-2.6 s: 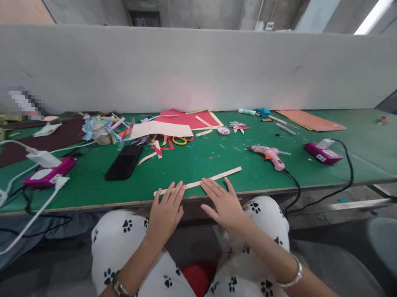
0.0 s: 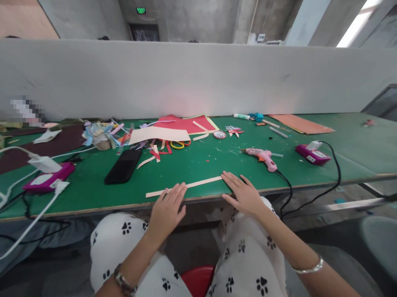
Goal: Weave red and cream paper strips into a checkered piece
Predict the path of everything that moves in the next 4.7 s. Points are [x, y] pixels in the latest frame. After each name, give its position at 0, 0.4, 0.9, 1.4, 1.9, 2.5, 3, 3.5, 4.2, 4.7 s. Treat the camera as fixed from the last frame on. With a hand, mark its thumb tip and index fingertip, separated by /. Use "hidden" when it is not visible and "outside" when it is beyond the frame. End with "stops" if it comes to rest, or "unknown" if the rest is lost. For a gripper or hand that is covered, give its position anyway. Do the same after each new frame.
long cream paper strip: [192, 185] [189, 185] [189, 185] [193, 184] [187, 188] [196, 186] [191, 190] [198, 189] [199, 189] [189, 180]
left hand: [181, 202]/[187, 187] [155, 210]/[163, 192] [153, 211]/[162, 193] [154, 211]/[162, 194] [161, 198]/[159, 204] [194, 191]/[190, 192] [163, 188]/[160, 197] [198, 191]/[196, 191] [194, 191]/[187, 202] [170, 186]/[165, 194]
right hand: [223, 193]/[220, 176] [221, 193]/[220, 176] [161, 220]/[167, 191] [226, 189]/[224, 176] [207, 194]/[203, 179] [194, 189]/[204, 197] [214, 186]/[219, 197] [205, 186]/[211, 197] [216, 182]/[216, 187] [231, 165]/[225, 166]

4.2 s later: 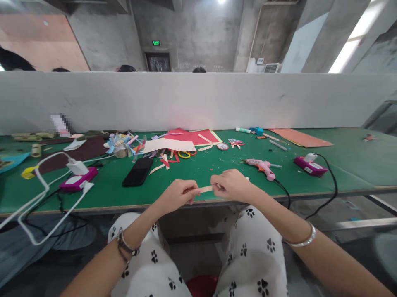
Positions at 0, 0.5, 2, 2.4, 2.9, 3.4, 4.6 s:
long cream paper strip: [204, 190] [196, 182] [199, 189] [201, 186] [198, 185] [198, 184] [201, 184]
left hand: [199, 191]/[194, 200] [181, 185]/[176, 193] [190, 187]/[192, 182] [201, 186]/[194, 199] [192, 185]/[186, 194] [194, 186]/[192, 191] [198, 184]/[195, 190]
right hand: [218, 185]/[218, 190] [230, 171]/[226, 172] [213, 185]/[217, 193] [205, 186]/[207, 192] [230, 176]/[230, 182] [210, 183]/[211, 186] [216, 181]/[215, 188]

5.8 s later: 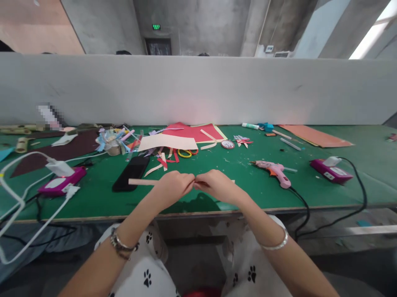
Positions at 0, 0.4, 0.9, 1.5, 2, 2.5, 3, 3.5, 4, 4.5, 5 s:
long cream paper strip: [193, 181] [190, 175] [178, 165] [179, 178] [173, 168] [181, 179] [190, 162] [195, 176] [196, 175] [205, 148] [176, 170]
left hand: [192, 181]/[187, 185] [172, 175]/[170, 181] [191, 170]/[193, 167] [194, 167]/[190, 180] [184, 163]/[183, 174] [191, 170]/[191, 175] [161, 162]/[160, 167] [190, 167]/[192, 160] [192, 172]/[190, 177] [158, 162]/[159, 167] [169, 156]/[173, 158]
right hand: [195, 184]/[200, 191] [205, 174]/[209, 182] [198, 174]/[198, 182] [205, 174]/[206, 179] [214, 160]/[210, 162] [196, 174]/[199, 180] [215, 165]/[222, 171] [201, 176]/[203, 180] [204, 172]/[208, 178] [230, 156]/[232, 163] [190, 179]/[195, 186]

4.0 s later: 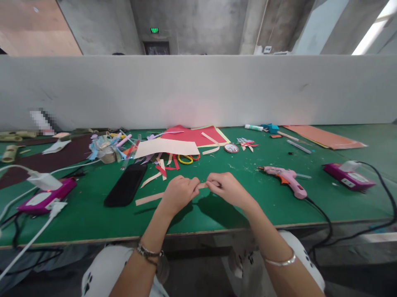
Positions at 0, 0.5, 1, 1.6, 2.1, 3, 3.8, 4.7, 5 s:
long cream paper strip: [199, 186] [209, 156] [177, 184] [184, 191] [196, 212] [210, 213] [205, 223] [199, 227] [200, 228]
left hand: [195, 183]/[192, 189] [156, 172]/[157, 178] [167, 168]/[172, 169] [173, 166]/[174, 170] [207, 186]/[204, 199] [212, 190]/[207, 190] [199, 175]/[198, 186] [195, 174]/[194, 187] [197, 174]/[194, 187]
right hand: [209, 183]/[213, 190] [238, 165]/[241, 173] [193, 193]/[198, 201] [193, 198]/[199, 204] [208, 173]/[208, 177] [205, 177]/[209, 176] [200, 174]/[203, 182] stops

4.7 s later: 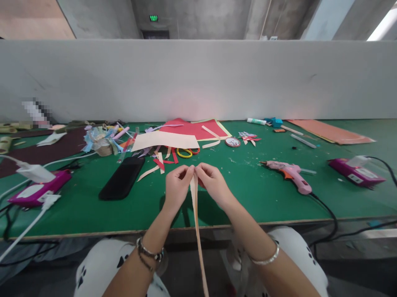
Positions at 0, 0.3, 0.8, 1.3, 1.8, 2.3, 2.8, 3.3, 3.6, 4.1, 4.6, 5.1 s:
long cream paper strip: [197, 223] [197, 223] [202, 224] [201, 223] [200, 223] [202, 220] [201, 215] [190, 219] [189, 218] [193, 217] [201, 217] [204, 210]

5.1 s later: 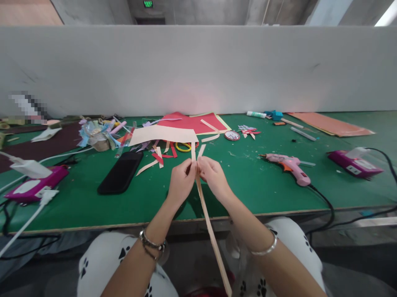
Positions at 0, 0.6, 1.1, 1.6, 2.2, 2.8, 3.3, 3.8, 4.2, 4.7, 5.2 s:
long cream paper strip: [203, 202] [201, 191] [201, 192] [202, 187] [199, 182] [197, 180] [199, 181] [193, 176] [197, 174] stops

